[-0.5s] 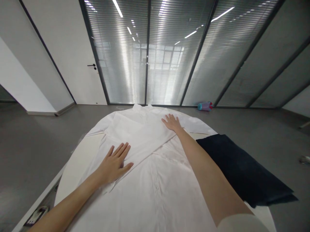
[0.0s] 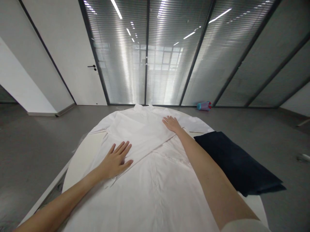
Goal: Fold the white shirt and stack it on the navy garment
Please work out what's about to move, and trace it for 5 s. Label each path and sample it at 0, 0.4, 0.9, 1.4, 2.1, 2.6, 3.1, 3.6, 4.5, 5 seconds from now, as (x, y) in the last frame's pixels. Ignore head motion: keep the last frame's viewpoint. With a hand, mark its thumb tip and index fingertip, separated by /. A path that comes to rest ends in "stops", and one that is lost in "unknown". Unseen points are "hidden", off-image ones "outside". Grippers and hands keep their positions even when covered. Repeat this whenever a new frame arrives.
left hand: (132, 162)/(132, 146) (134, 105)/(135, 106) (140, 105)/(138, 104) (140, 113)/(142, 114) (146, 117)/(149, 113) (135, 117)/(137, 119) (144, 120)/(144, 117) (142, 119)/(143, 116) (142, 119)/(142, 115) (144, 121)/(141, 116)
right hand: (163, 121)/(164, 118) (164, 122)/(162, 121) (162, 124)/(160, 124) (162, 124)/(161, 124) (161, 123)/(160, 124) (148, 120)/(150, 117) (148, 120)/(150, 117) (149, 120)/(152, 116) (150, 120)/(152, 116) (150, 118)/(156, 114)

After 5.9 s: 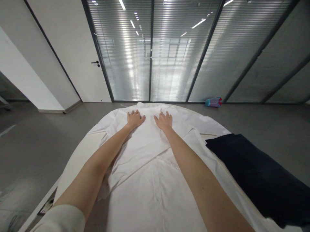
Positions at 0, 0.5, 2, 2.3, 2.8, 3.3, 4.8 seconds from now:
white shirt: (150, 160) (148, 160) (156, 176) (154, 195) (149, 177) (143, 164) (135, 168)
left hand: (144, 116)/(141, 114) (132, 161)/(135, 148) outside/(184, 219) outside/(199, 215) (188, 226)/(212, 230) outside/(211, 231) outside
right hand: (154, 116)/(159, 114) (157, 118)/(158, 119) outside outside (196, 149)/(196, 153) unknown

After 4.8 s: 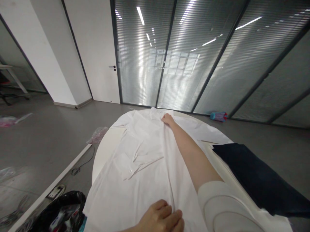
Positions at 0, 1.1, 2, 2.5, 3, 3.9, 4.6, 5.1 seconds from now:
white shirt: (150, 161) (150, 159) (152, 157) (154, 157) (155, 162) (155, 162) (168, 163) (172, 160)
right hand: (163, 120)/(163, 119) (159, 114)/(164, 112) (161, 117)/(164, 114) (154, 125)/(154, 126) (107, 223)/(100, 225) (98, 210)/(96, 210) (146, 227)/outside (164, 222)/(177, 228)

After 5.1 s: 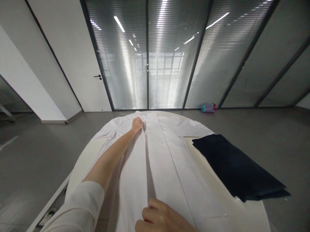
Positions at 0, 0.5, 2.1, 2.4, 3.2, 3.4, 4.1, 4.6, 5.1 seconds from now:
white shirt: (153, 162) (152, 161) (151, 165) (150, 166) (150, 166) (151, 164) (149, 167) stops
right hand: outside outside outside outside outside/(150, 231) outside/(150, 230) outside stops

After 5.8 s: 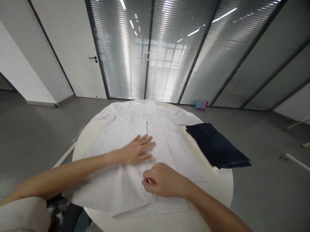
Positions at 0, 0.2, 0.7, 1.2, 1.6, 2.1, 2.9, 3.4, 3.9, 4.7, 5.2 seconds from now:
white shirt: (150, 143) (150, 142) (149, 143) (149, 143) (148, 139) (147, 134) (147, 132) (147, 133) (146, 133) (147, 132) (147, 145)
left hand: (150, 157)/(155, 144) (150, 176)/(158, 162) (109, 198)/(136, 196) (120, 192)/(136, 181) (121, 165)/(124, 169) (126, 141)/(124, 149) (129, 140)/(122, 146) (125, 140)/(126, 133) (139, 150)/(142, 137) (130, 152)/(138, 148) (122, 178)/(134, 175)
right hand: (145, 182)/(151, 187) (147, 168)/(152, 174) (184, 180)/(171, 177) (185, 181)/(170, 174) (174, 158)/(170, 160) (167, 141)/(169, 146) (165, 140)/(166, 144) (166, 137)/(167, 131) (150, 152)/(152, 137) (168, 150)/(163, 149) (178, 173)/(169, 172)

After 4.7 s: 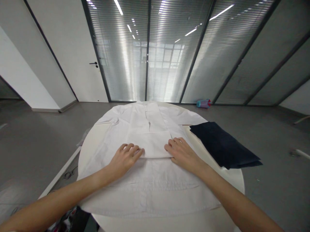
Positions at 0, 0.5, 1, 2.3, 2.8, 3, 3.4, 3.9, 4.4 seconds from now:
white shirt: (150, 133) (152, 147) (151, 154) (151, 151) (152, 157) stops
left hand: (135, 155)/(143, 151) (129, 182)/(140, 179) (142, 123)/(144, 120) (140, 108)/(140, 107) (139, 136)/(141, 135) (141, 142)/(142, 138) (143, 140)/(144, 138) (142, 141)/(146, 131) (146, 139)/(149, 129)
right hand: (173, 152)/(168, 151) (186, 175)/(177, 174) (158, 134)/(155, 135) (158, 107)/(156, 105) (166, 137)/(162, 136) (164, 142)/(162, 140) (165, 144)/(163, 143) (163, 141)/(165, 144) (148, 135)/(147, 127)

